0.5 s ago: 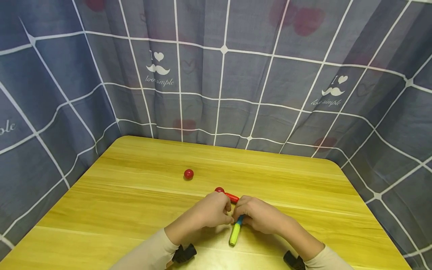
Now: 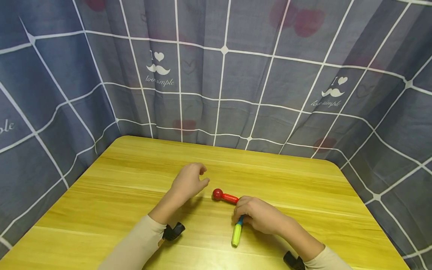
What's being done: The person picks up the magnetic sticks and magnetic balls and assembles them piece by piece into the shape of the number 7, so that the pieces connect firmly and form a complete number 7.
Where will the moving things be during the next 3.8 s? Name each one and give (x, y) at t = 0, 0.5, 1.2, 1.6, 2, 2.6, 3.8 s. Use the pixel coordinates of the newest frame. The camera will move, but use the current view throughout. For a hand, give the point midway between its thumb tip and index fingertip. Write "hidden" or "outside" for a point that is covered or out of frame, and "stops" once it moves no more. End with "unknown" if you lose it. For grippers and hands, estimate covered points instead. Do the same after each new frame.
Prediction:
red magnetic ball: hidden hidden (198, 188) (202, 197) (209, 206) (226, 230) (237, 241)
left hand: (206, 178) (194, 177) (197, 193) (201, 200) (206, 212) (223, 235) (219, 206)
right hand: (235, 225) (237, 220) (237, 222) (237, 220) (237, 218) stops

